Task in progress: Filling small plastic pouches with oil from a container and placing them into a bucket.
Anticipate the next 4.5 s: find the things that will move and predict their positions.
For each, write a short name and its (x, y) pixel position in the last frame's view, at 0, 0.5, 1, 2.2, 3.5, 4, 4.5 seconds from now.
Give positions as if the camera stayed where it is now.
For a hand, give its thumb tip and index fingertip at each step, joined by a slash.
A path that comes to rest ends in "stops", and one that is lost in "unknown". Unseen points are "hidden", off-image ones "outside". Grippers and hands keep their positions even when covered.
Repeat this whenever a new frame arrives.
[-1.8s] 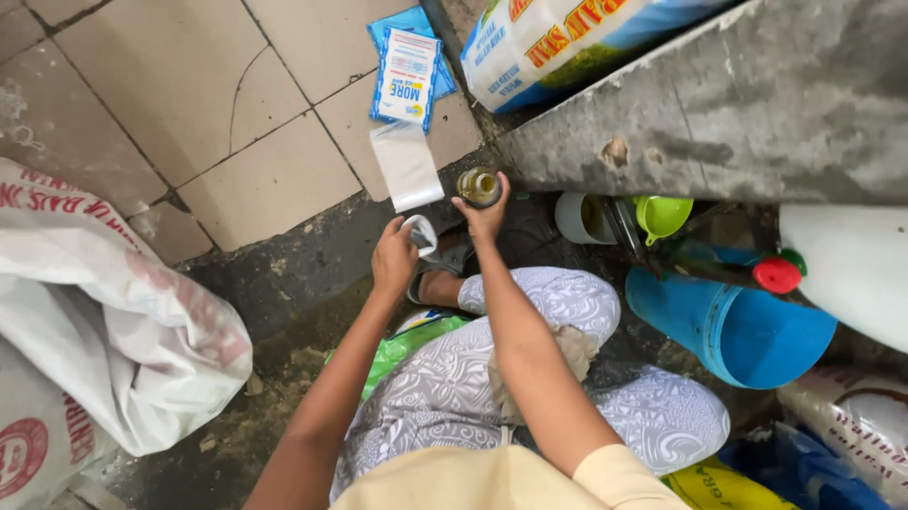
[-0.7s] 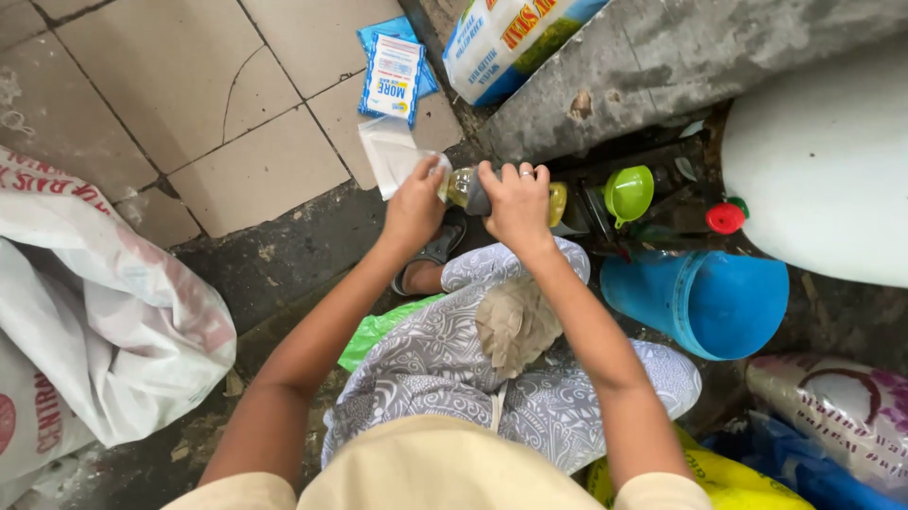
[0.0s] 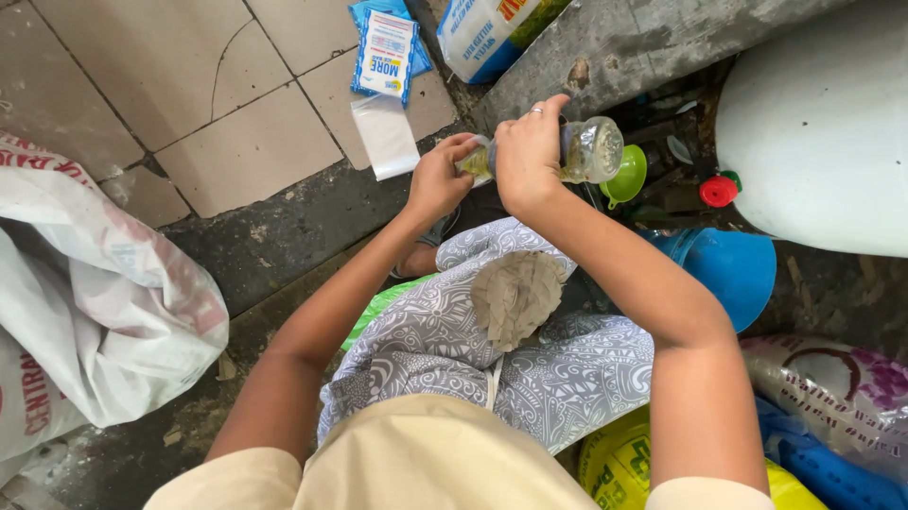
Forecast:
small clear glass bottle: (556, 152) (553, 160) (548, 166) (456, 136) stops
clear plastic pouch: (472, 162) (472, 165) (470, 164) (412, 113) (569, 304) (607, 326) (610, 326)
left hand: (466, 178)/(482, 140) (464, 180)/(478, 143) (458, 179)/(473, 143) (407, 128)/(410, 89) (571, 301)/(604, 292) (578, 320)/(608, 311) (620, 323)/(644, 325)
right hand: (533, 157)/(522, 127) (532, 166)/(519, 136) (532, 163)/(519, 142) (438, 148)/(469, 115) (592, 282)/(601, 291) unknown

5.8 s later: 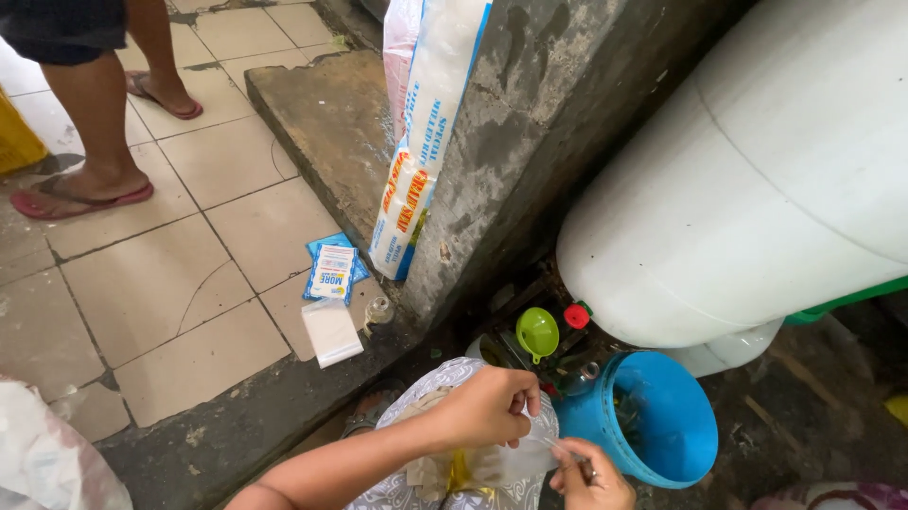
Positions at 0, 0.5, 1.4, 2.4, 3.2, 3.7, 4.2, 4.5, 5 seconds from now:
clear plastic pouch: (497, 462) (496, 461) (505, 455) (534, 400) (519, 426) (559, 469) (487, 472) (480, 469) (467, 485)
left hand: (515, 422)/(530, 420) (510, 425)/(528, 421) (520, 422)/(536, 413) (552, 426)/(550, 424) (538, 428)/(530, 421) (595, 460)/(590, 448) (483, 479)/(501, 463) (482, 477)/(489, 475) (485, 493)/(489, 486)
right hand: (553, 449)/(556, 436) (519, 464)/(538, 439) (569, 438)/(550, 442) (582, 350)/(558, 359) (557, 430)/(570, 413) (695, 429)/(698, 429) (519, 456)/(507, 476) (518, 439)/(511, 439) (480, 492)/(489, 489)

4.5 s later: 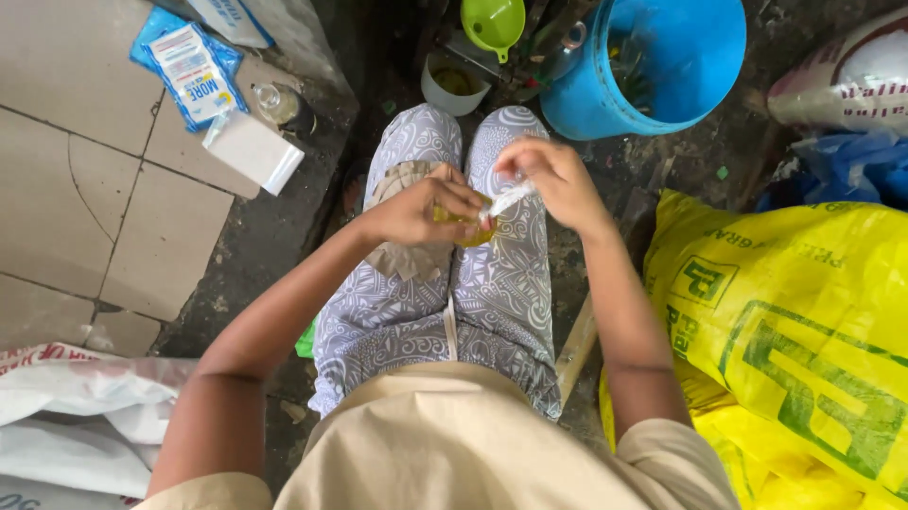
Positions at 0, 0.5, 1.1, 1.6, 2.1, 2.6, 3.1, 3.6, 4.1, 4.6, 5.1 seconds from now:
clear plastic pouch: (474, 222) (467, 242) (458, 237) (478, 228) (444, 229) (527, 200) (626, 31) hidden hidden hidden hidden
left hand: (476, 236)/(483, 229) (485, 247)/(487, 238) (471, 236)/(464, 201) (497, 223)/(492, 202) (484, 239)/(499, 245) (505, 269)/(494, 193) (163, 319)/(301, 428) (141, 286)/(221, 321) outside/(150, 457) (220, 150)/(215, 129) (298, 110)/(265, 97)
right hand: (501, 177)/(494, 181) (480, 248)/(489, 238) (468, 230)/(478, 231) (462, 243)/(469, 247) (454, 242)/(469, 247) (561, 189)/(548, 196) (711, 32)/(671, 44) (628, 103)/(621, 100) (626, 96)/(620, 96) (634, 103)/(641, 110) (643, 112)/(646, 115)

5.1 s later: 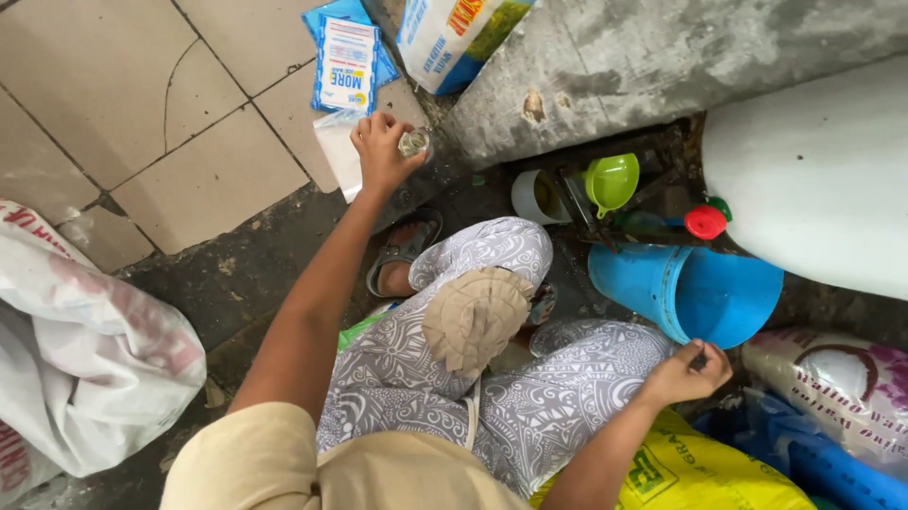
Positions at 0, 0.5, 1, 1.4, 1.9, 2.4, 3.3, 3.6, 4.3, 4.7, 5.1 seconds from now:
small clear glass bottle: (414, 144) (524, 209) (641, 247) (642, 216) (635, 207) (630, 201) (627, 200) (623, 197) (640, 209) stops
red tap knob: (705, 221) (705, 221) (705, 221) (682, 208) (667, 206) (667, 206) (675, 200) (674, 197) (679, 199) (700, 214) (699, 213)
left hand: (425, 153)/(409, 129) (558, 242)/(543, 203) (680, 248)/(668, 218) (692, 228)/(662, 207) (599, 198)/(568, 218) (573, 201)/(564, 225) (661, 190)/(675, 221) (672, 187)/(682, 222) (674, 215)/(666, 192) (719, 201)/(675, 229) (708, 205)/(655, 217)
right hand: (699, 339)/(700, 343) (511, 259)/(592, 223) (599, 240)/(640, 237) (622, 205)/(660, 210) (616, 204)/(657, 207) (611, 201)/(652, 206) (613, 195)/(646, 200) (617, 196)/(639, 200) (645, 204)/(659, 204) (631, 204)/(663, 204) (635, 207)/(667, 204)

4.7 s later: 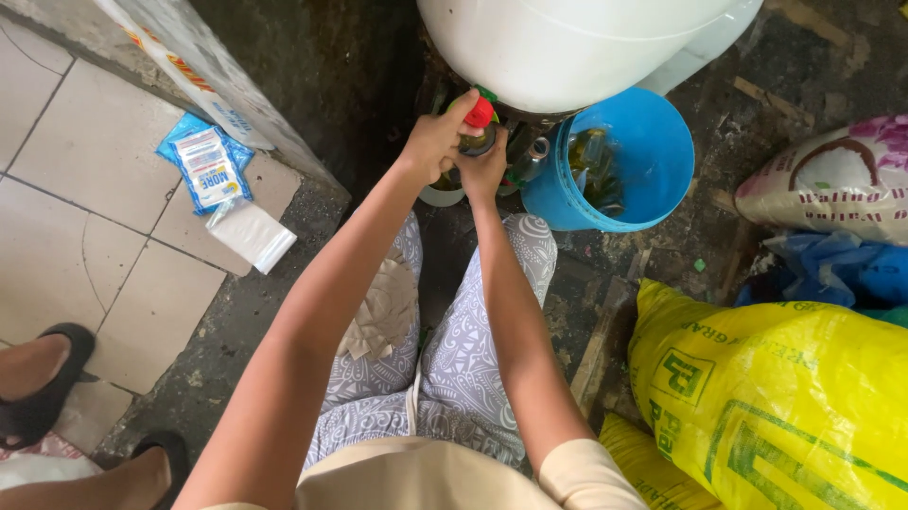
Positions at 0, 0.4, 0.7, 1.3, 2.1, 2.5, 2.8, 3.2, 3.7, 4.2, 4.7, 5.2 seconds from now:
small clear glass bottle: (477, 139) (479, 140) (472, 136) (404, 159) (291, 204) (292, 200) (294, 199) (283, 210) stops
left hand: (477, 92)/(478, 137) (487, 100)/(451, 138) (414, 221)/(393, 237) (381, 342)/(383, 313) (240, 244)/(228, 230) (235, 211)/(226, 204) (232, 206)/(231, 205) (212, 205)/(214, 201) (260, 291)/(255, 279) (422, 348)/(405, 294) (411, 334)/(411, 334) (375, 346)/(397, 299)
right hand: (449, 140)/(479, 124) (451, 140)/(482, 122) (446, 146)/(485, 127) (392, 182)/(427, 131) (296, 222)/(300, 179) (300, 226)/(305, 179) (305, 226)/(312, 178) (324, 217)/(335, 177) (434, 264)/(437, 260) (411, 295)/(414, 278) (400, 293)/(407, 277) (397, 291)/(409, 277)

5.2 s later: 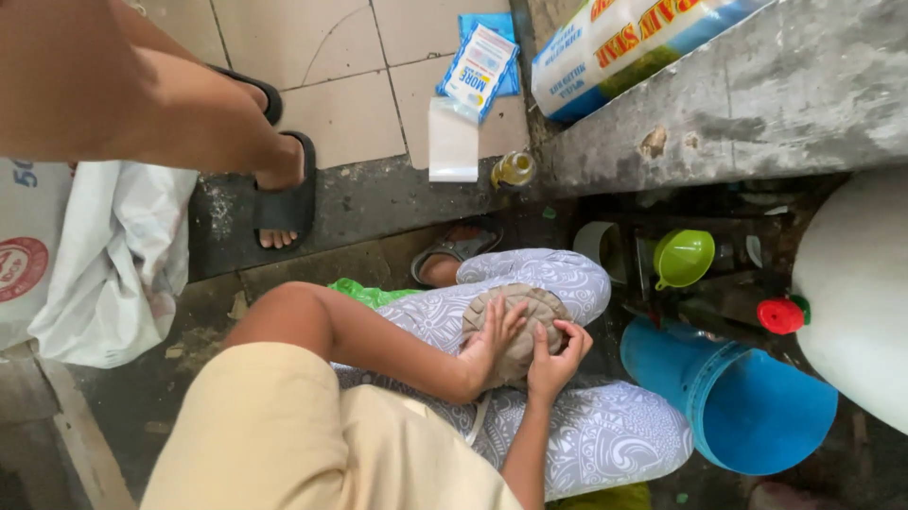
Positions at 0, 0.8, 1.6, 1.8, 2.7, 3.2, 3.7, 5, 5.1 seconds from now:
clear plastic pouch: hidden (448, 149) (471, 208) (513, 253) (480, 263) (485, 251) (481, 214) (438, 186) (436, 176)
left hand: (472, 332)/(522, 321) (439, 171)/(423, 179) (503, 257)/(510, 246) (440, 243)/(502, 251) (476, 249)/(473, 219) (467, 228)/(465, 208) (469, 236)/(457, 196) (422, 190)/(436, 172) (421, 181)/(435, 163)
right hand: (537, 323)/(556, 324) (536, 330)/(554, 332) (534, 266)/(543, 233) (551, 291)/(558, 285) (499, 278)/(528, 267) (511, 253)/(507, 239) (488, 246)/(497, 224) (491, 176)/(534, 169) (493, 167)/(537, 158)

